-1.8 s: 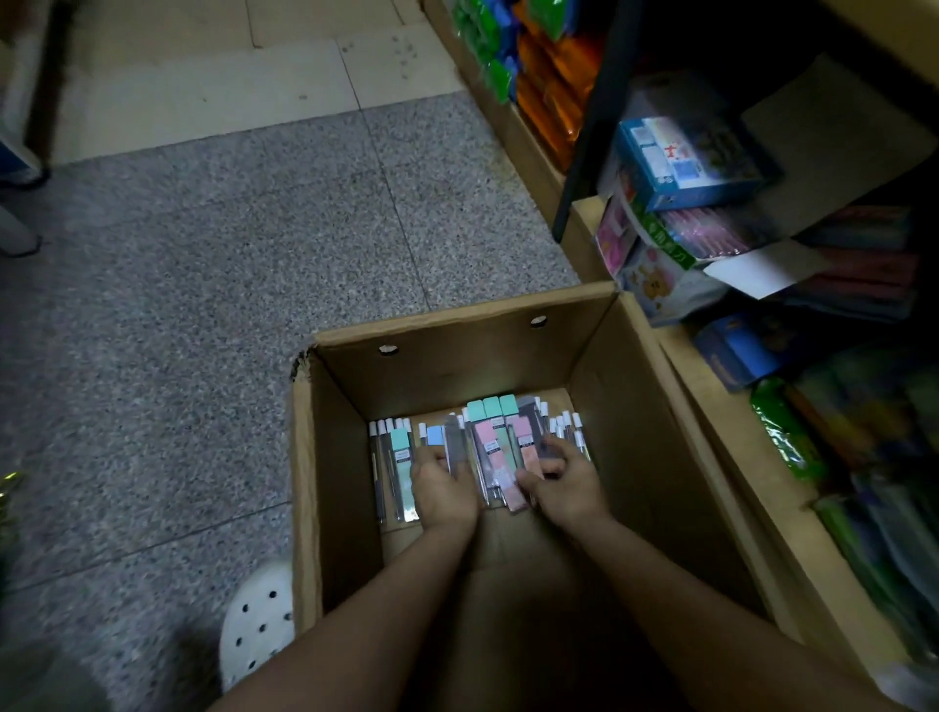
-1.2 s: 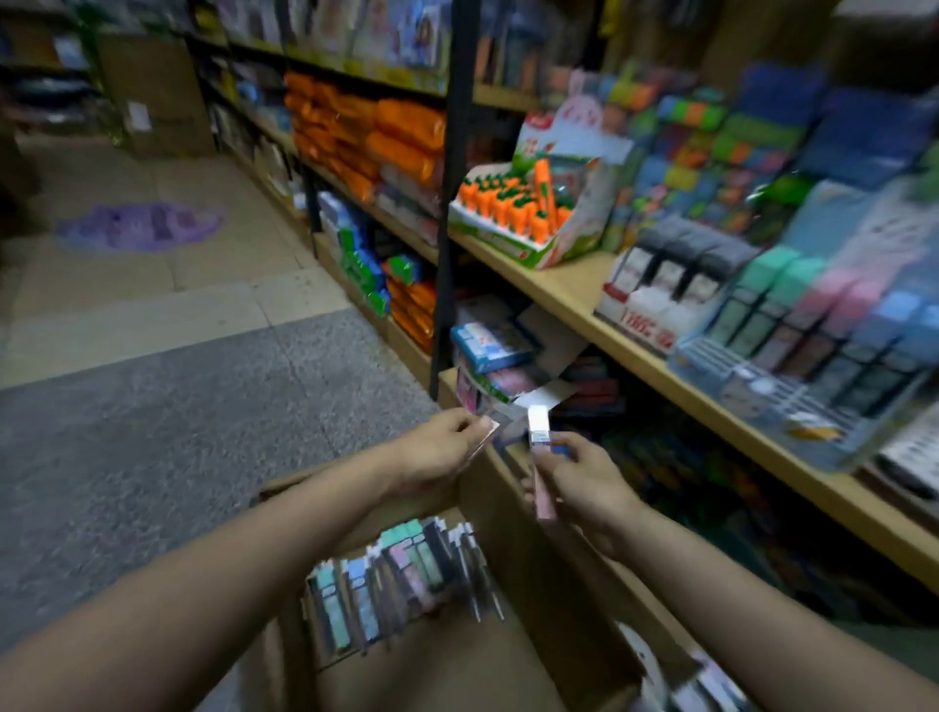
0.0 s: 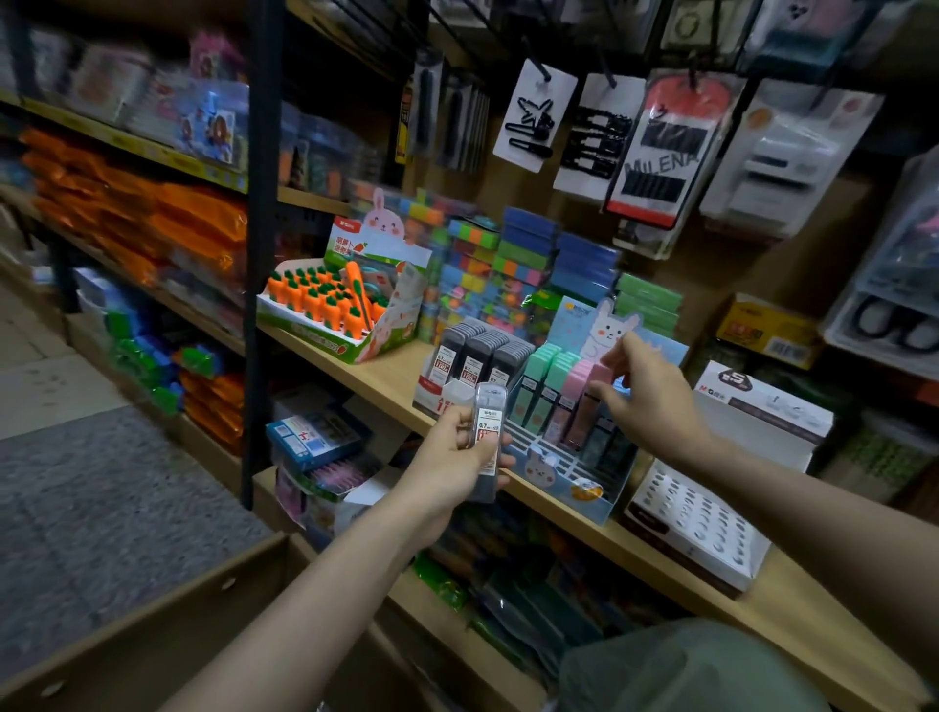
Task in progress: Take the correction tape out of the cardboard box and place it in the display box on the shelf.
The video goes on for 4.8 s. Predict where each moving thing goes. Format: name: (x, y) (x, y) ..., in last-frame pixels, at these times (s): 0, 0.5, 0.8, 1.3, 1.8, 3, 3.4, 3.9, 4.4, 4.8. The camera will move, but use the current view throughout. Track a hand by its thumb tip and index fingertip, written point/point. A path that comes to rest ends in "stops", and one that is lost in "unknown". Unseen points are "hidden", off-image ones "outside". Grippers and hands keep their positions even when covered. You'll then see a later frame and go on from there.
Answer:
grey labelled case: (487, 437) (482, 441) (482, 439) (470, 418) (465, 323) hidden hidden hidden hidden hidden
left hand: (494, 432)/(495, 414) (489, 434)/(489, 416) (486, 433)/(494, 413) (472, 407)/(479, 404) (455, 417)/(449, 375) (314, 501)/(316, 504) outside outside outside outside
right hand: (588, 384)/(605, 369) (582, 396)/(597, 383) (585, 397)/(600, 382) (471, 385)/(477, 368) (471, 292)/(483, 282) (364, 482)/(359, 479) (289, 676)/(277, 679) outside outside outside

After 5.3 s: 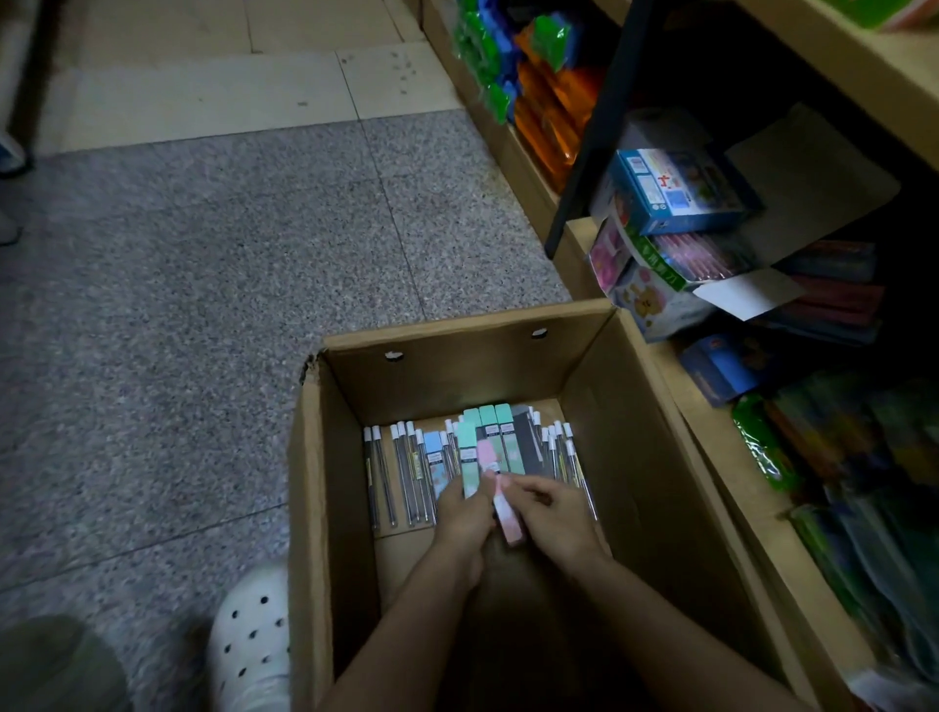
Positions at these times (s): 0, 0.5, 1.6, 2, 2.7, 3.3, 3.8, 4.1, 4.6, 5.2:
mint green slim case: (469, 460) (457, 465) (661, 279) (898, 188) outside outside outside outside outside outside
pink slim case: (500, 493) (488, 491) (660, 358) (906, 283) outside outside outside hidden outside outside
grey labelled case: (528, 442) (529, 441) (709, 377) outside outside outside hidden hidden hidden hidden
left hand: (492, 471)/(498, 474) (475, 472)/(475, 476) (719, 360)/(750, 346) outside outside outside unknown
right hand: (504, 483)/(501, 477) (526, 446)/(542, 425) (799, 393)/(796, 394) unknown

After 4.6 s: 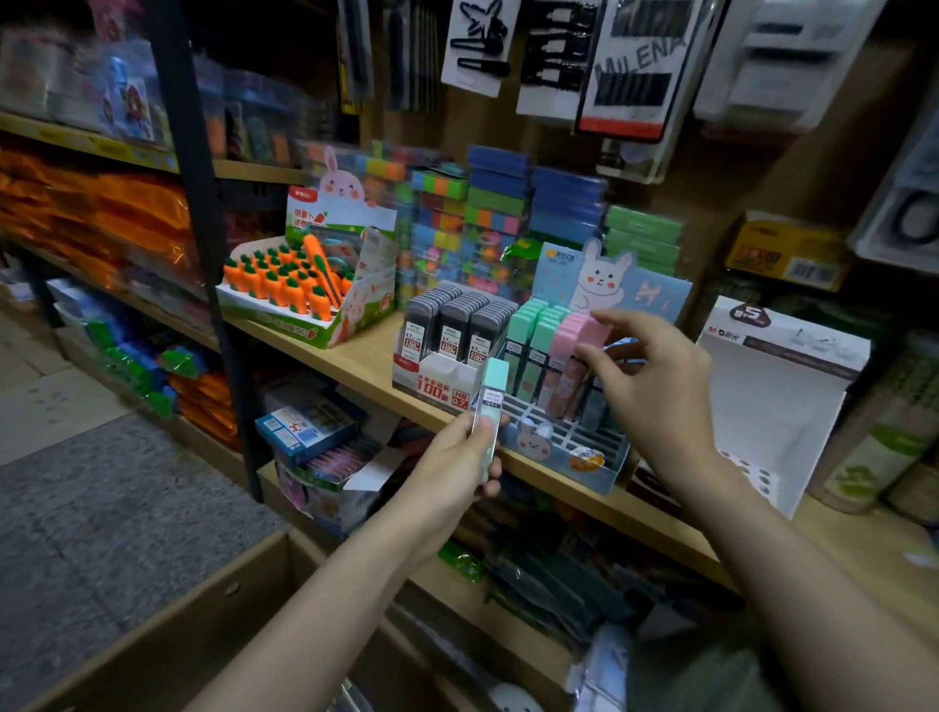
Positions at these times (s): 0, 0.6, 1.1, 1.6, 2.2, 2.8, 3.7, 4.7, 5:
mint green slim case: (489, 415) (494, 419) (498, 403) (509, 353) (513, 363) hidden hidden hidden hidden
mint green slim case: (280, 699) (280, 699) (280, 699) (280, 699) (280, 699) (280, 699) (280, 699) outside outside
left hand: (489, 412)/(512, 415) (496, 425)/(502, 408) (495, 414)/(509, 406) (510, 457)/(506, 394) (506, 472)/(502, 397) (335, 558)/(340, 541) outside outside outside
right hand: (583, 342)/(596, 310) (547, 361)/(561, 331) (492, 384)/(493, 343) (517, 318)/(517, 296) (507, 338)/(516, 312) (344, 504)/(338, 499) outside outside/(296, 703) outside

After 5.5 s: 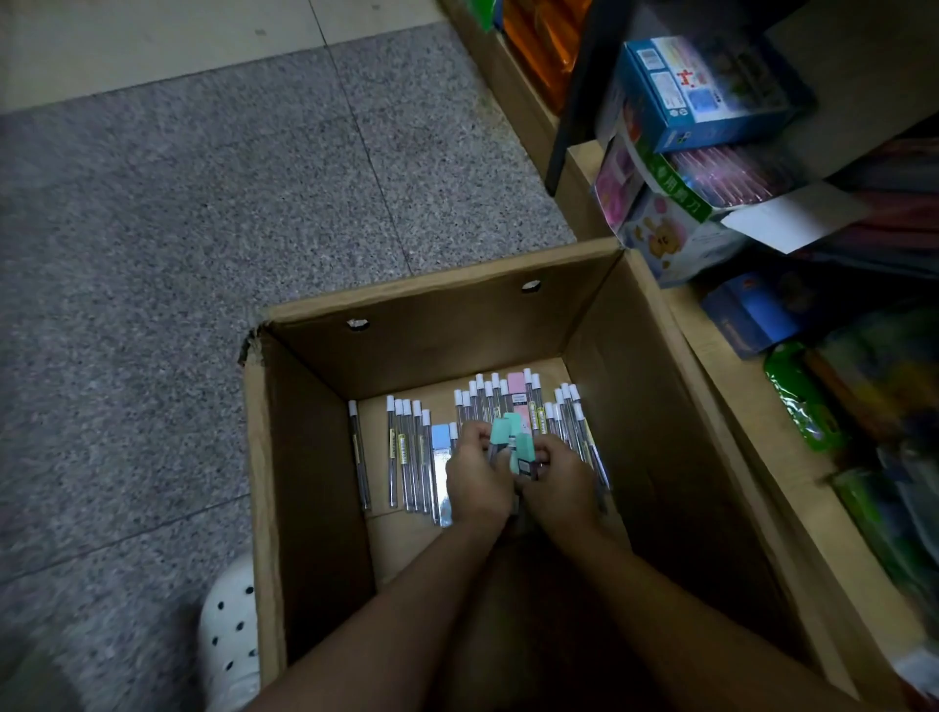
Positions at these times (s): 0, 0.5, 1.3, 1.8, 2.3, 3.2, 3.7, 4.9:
mint green slim case: (527, 457) (554, 486) hidden hidden hidden hidden hidden hidden
mint green slim case: (515, 446) (534, 473) hidden outside outside outside hidden hidden
mint green slim case: (499, 445) (499, 440) hidden hidden outside outside hidden hidden
left hand: (500, 445)/(493, 433) (500, 434)/(505, 415) unknown
right hand: (510, 467)/(522, 442) (533, 465)/(539, 448) unknown

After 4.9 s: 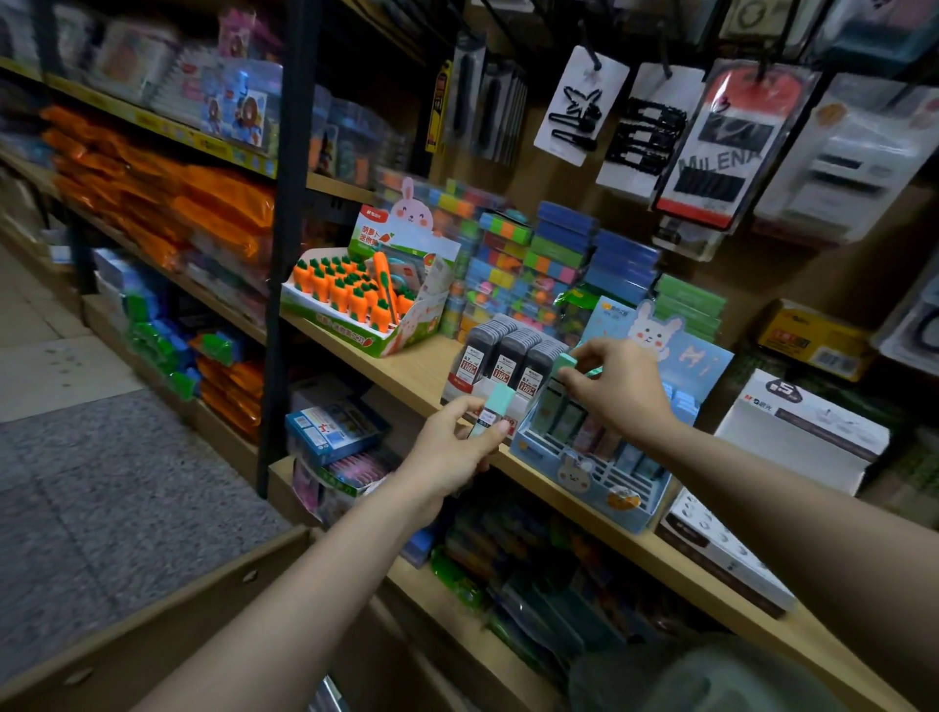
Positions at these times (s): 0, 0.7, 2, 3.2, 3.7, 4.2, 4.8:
mint green slim case: (491, 414) (522, 423) (574, 403) hidden hidden hidden hidden
light blue slim case: outside outside outside outside outside outside (285, 657)
pink slim case: outside outside outside outside outside (276, 707) (335, 649)
left hand: (508, 418)/(505, 405) (530, 439)/(526, 408) (536, 491)/(550, 433) unknown
right hand: (560, 364)/(570, 360) (553, 384)/(560, 366) (579, 391)/(591, 371) outside/(317, 703) outside/(256, 657) outside/(271, 648) (332, 649)/(344, 590)

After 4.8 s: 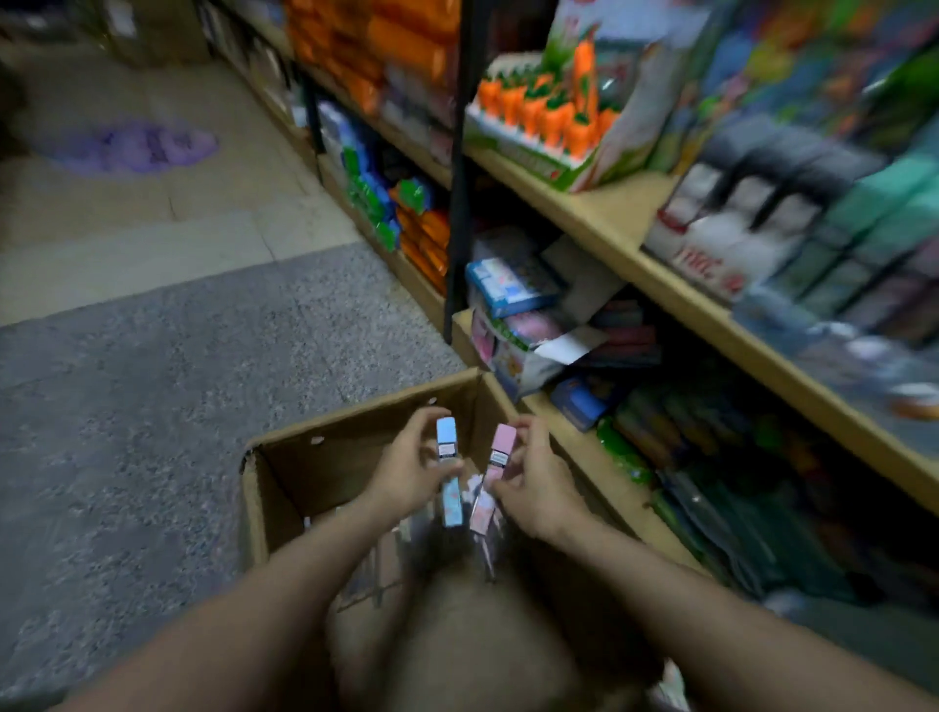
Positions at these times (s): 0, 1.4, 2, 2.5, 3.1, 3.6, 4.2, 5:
light blue slim case: (449, 471) (853, 286) (823, 301) (812, 321) (921, 353) outside outside hidden
pink slim case: (493, 479) outside outside outside hidden hidden hidden hidden
left hand: (458, 470)/(452, 421) (885, 269)/(936, 155) (856, 273)/(889, 166) (850, 306)/(843, 277) (909, 353)/outside outside outside outside
right hand: (489, 477)/(504, 432) outside outside outside outside outside outside outside

